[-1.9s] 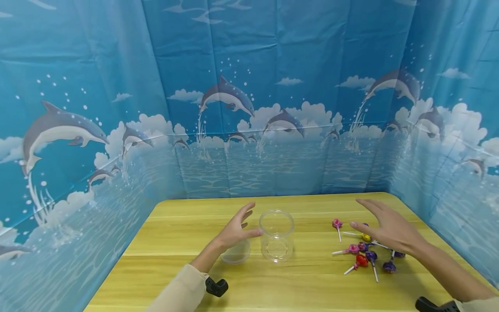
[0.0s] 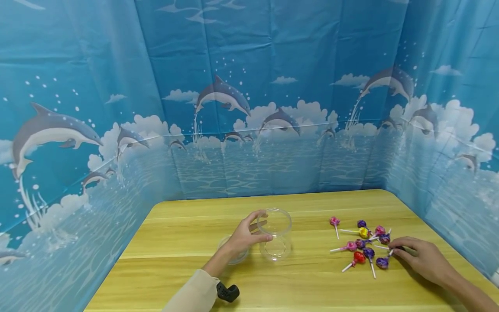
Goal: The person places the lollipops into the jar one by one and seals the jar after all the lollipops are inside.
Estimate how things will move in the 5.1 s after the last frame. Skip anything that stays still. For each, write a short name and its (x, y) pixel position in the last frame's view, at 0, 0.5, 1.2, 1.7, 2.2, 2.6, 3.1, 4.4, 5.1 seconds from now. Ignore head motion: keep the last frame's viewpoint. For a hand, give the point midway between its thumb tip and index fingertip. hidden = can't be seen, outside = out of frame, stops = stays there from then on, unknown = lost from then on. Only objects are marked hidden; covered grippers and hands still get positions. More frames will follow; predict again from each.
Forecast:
purple lollipop with white stick: (382, 263) (373, 253) (360, 226) (332, 214) (314, 208) (293, 206) (272, 217) (275, 237) (277, 240)
right hand: (397, 249) (396, 245) (384, 220) (357, 206) (337, 199) (315, 197) (291, 206) (276, 221) (282, 213)

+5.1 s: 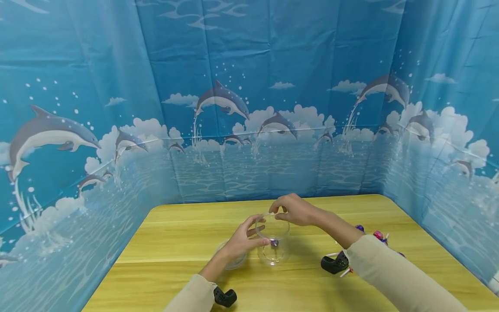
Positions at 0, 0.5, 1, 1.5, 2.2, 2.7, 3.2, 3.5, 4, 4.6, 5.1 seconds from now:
purple lollipop with white stick: (399, 258) (399, 258) (399, 258) (399, 258) (399, 258) (399, 258) (396, 258) (394, 258) (392, 258) (370, 239) (356, 230)
right hand: (280, 216) (295, 212) (318, 210) (341, 216) (368, 233) (384, 246) (382, 250) (382, 249) (384, 240) (385, 223) (371, 215)

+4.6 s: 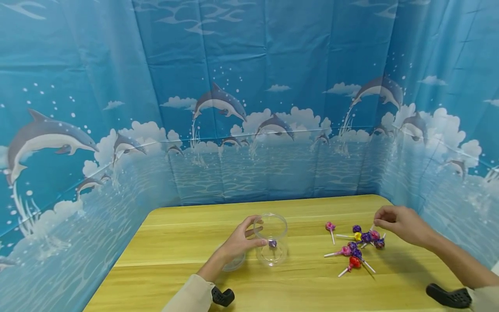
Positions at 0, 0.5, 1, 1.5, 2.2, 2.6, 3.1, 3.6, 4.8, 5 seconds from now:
purple lollipop with white stick: (366, 237) (352, 229) (333, 221) (310, 210) (274, 215) (265, 226) (260, 233) (259, 237) (260, 250) (260, 250)
right hand: (381, 223) (367, 214) (350, 207) (326, 197) (289, 200) (277, 211) (270, 220) (265, 225) (280, 219) (286, 217)

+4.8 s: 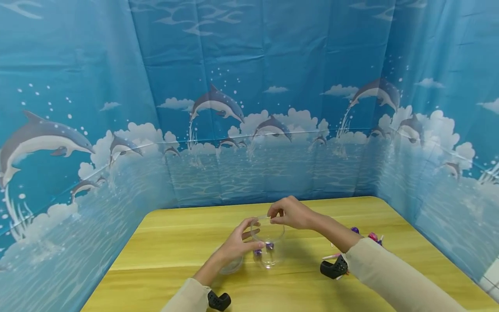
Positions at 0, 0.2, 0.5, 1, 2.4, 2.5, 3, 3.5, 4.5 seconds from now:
purple lollipop with white stick: (354, 256) (354, 256) (354, 256) (354, 256) (354, 256) (354, 256) (355, 257) (355, 255) (325, 224)
right hand: (277, 221) (284, 219) (298, 218) (320, 220) (375, 261) (376, 266) (377, 270) (377, 262) (347, 226)

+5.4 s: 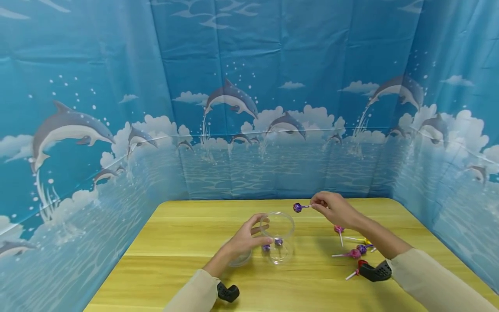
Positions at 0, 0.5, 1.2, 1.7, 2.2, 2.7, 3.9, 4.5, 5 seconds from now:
purple lollipop with white stick: (298, 207) (276, 217) (265, 233) (272, 242) stops
right hand: (319, 207) (295, 212) (278, 226) (276, 225) (278, 218) (293, 212) (352, 216) (382, 220) (398, 231)

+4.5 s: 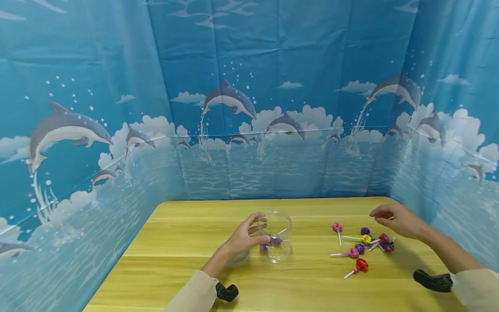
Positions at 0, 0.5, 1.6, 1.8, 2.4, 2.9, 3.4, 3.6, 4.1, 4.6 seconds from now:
purple lollipop with purple stick: (388, 246) (388, 246) (382, 243) (381, 242) (372, 234) (362, 225) (353, 221) (347, 218) (328, 210) (310, 207)
right hand: (380, 219) (396, 230) (398, 241) (399, 241) (393, 233) (383, 226) (372, 220) (365, 217) (345, 208) (328, 205)

